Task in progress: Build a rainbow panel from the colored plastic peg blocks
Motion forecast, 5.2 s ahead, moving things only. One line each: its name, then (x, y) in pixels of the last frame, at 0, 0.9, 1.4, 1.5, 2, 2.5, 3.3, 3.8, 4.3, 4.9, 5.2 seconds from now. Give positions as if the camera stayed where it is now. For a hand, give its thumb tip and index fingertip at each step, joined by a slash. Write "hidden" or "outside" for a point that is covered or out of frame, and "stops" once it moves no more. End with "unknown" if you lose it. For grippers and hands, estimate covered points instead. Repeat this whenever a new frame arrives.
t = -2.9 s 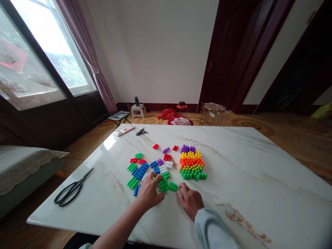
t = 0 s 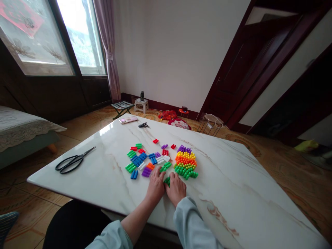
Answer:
green three-peg block: (168, 181) (188, 184) (199, 183) (200, 183) (193, 179) (190, 176) hidden hidden hidden hidden hidden
green peg block: (163, 169) (163, 169) (163, 169) (163, 169) (163, 169) (164, 169) (172, 179) (176, 177) (179, 175) (179, 175) hidden
left hand: (162, 179)/(165, 173) (159, 180)/(166, 173) (159, 180)/(165, 173) (159, 180)/(165, 173) (159, 180)/(166, 173) (159, 179)/(166, 174) (166, 185)/(168, 180) (168, 185)/(171, 184) (168, 187)/(175, 182) (167, 186)/(171, 183) (164, 172)/(167, 165)
right hand: (167, 183)/(169, 178) (191, 183)/(192, 183) (199, 183)/(199, 182) (198, 182)/(199, 181) (198, 180)/(199, 179) (192, 183)/(190, 181) (173, 180)/(173, 176) (177, 182)/(176, 184) (177, 183)/(176, 178) (181, 183)/(179, 181) (178, 184)/(178, 189)

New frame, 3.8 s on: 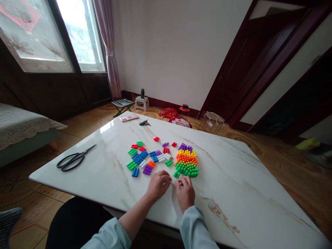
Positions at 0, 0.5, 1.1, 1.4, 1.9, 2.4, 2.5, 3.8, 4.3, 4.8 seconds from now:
green peg block: (169, 163) (169, 163) (169, 163) (169, 163) (167, 165) (174, 172) (175, 171) hidden hidden hidden
green peg block: (140, 144) (140, 144) (140, 144) (140, 144) (140, 144) (140, 144) (140, 144) (141, 145) (158, 150) (172, 167)
left hand: (169, 183)/(172, 181) (169, 184)/(176, 179) (168, 183)/(173, 180) (165, 170)/(168, 163) (164, 167)/(166, 167) (174, 175)/(174, 171) (174, 174)/(174, 171) (139, 147)/(145, 143) (156, 154)/(162, 148) (140, 154)/(151, 148)
right hand: (178, 179)/(177, 181) (179, 180)/(177, 176) (182, 181)/(180, 179) (179, 182)/(179, 187) (179, 182)/(179, 187) (179, 182)/(179, 186) (179, 182)/(179, 187) (167, 177)/(167, 179) (167, 178)/(167, 180) (167, 177)/(167, 177)

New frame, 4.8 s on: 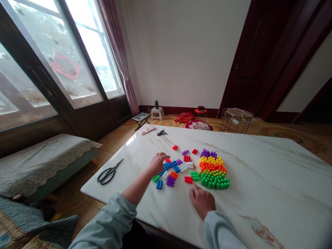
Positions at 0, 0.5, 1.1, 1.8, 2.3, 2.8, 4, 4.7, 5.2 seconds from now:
red peg block: (189, 180) (189, 180) (189, 180) (189, 180) (188, 177) (181, 174) stops
green three-peg block: (156, 162) (156, 160) (193, 172) (193, 172) (193, 172) (193, 172) (192, 171) (190, 175) (190, 175)
green peg block: (156, 178) (156, 178) (154, 176) (153, 174) (191, 186) (198, 188) hidden hidden hidden
left hand: (162, 165)/(171, 158) (157, 163)/(159, 156) (167, 172)/(170, 166) (157, 175)/(155, 174) (188, 190)/(195, 185) (183, 190)/(190, 181) (183, 190)/(189, 178) (183, 189)/(188, 173) (182, 189)/(190, 177)
right hand: (193, 189)/(193, 188) (193, 189)/(193, 190) (193, 189)/(193, 189) (193, 189)/(193, 187) (192, 188)/(191, 183) (203, 191)/(199, 187) (195, 184)/(189, 171) (194, 191)/(189, 184) (199, 200)/(195, 197)

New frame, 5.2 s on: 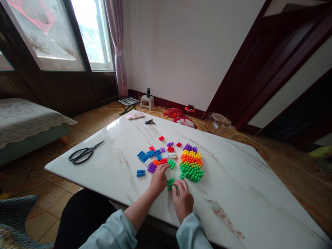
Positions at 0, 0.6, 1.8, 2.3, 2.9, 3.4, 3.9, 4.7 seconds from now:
green three-peg block: (172, 164) (172, 164) (172, 164) (172, 164) (172, 164) (172, 164) (172, 164) (176, 187)
right hand: (175, 186)/(173, 183) (180, 181)/(180, 176) (173, 183)/(170, 180) (187, 179)/(184, 176) (178, 183)/(176, 177) (177, 179)/(177, 173) (176, 177)/(172, 169) (177, 189)/(174, 184)

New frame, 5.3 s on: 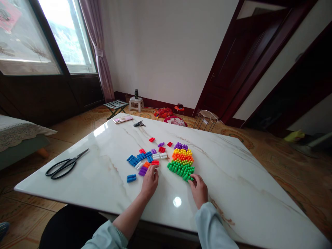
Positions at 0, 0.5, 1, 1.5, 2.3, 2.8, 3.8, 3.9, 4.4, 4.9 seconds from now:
green three-peg block: (190, 178) (182, 175) (182, 174) (176, 175) (173, 171) hidden hidden hidden hidden hidden
red three-peg block: (162, 149) (162, 149) (162, 149) (162, 149) (162, 149) (162, 149) hidden hidden hidden (157, 177)
red peg block: (170, 144) (170, 144) (170, 144) (170, 144) (170, 144) (170, 144) (170, 144) (170, 144) (167, 159) (164, 179)
left hand: (156, 172)/(159, 167) (156, 172)/(159, 167) (156, 173)/(159, 167) (156, 174)/(159, 167) (156, 176)/(161, 169) (155, 173)/(161, 166) (165, 152)/(165, 150) (166, 152)/(166, 148) (170, 145)/(172, 144) (164, 176)/(162, 173)
right hand: (190, 179)/(190, 176) (184, 176)/(183, 175) (183, 175)/(182, 173) (179, 175)/(178, 173) (168, 187)/(167, 188) (169, 186)/(167, 187) (169, 189)/(167, 189) (169, 190)/(167, 189) (169, 189)/(168, 189) (168, 182)/(169, 175)

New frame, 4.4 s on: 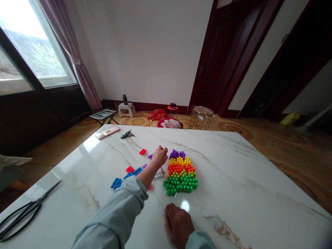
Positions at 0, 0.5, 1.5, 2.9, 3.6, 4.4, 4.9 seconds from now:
red three-peg block: hidden (149, 209) (156, 186) (157, 184) hidden hidden hidden
red peg block: (163, 173) (161, 202) (176, 200) hidden hidden hidden hidden
left hand: (165, 155)/(167, 153) (158, 202)/(157, 196) (157, 185)/(160, 177) (157, 186)/(155, 170) stops
right hand: (168, 216)/(166, 217) (165, 209)/(166, 197) (178, 203)/(179, 195) (159, 173)/(159, 172) (170, 172)/(165, 170) (186, 152)/(184, 151) (185, 150)/(181, 149)

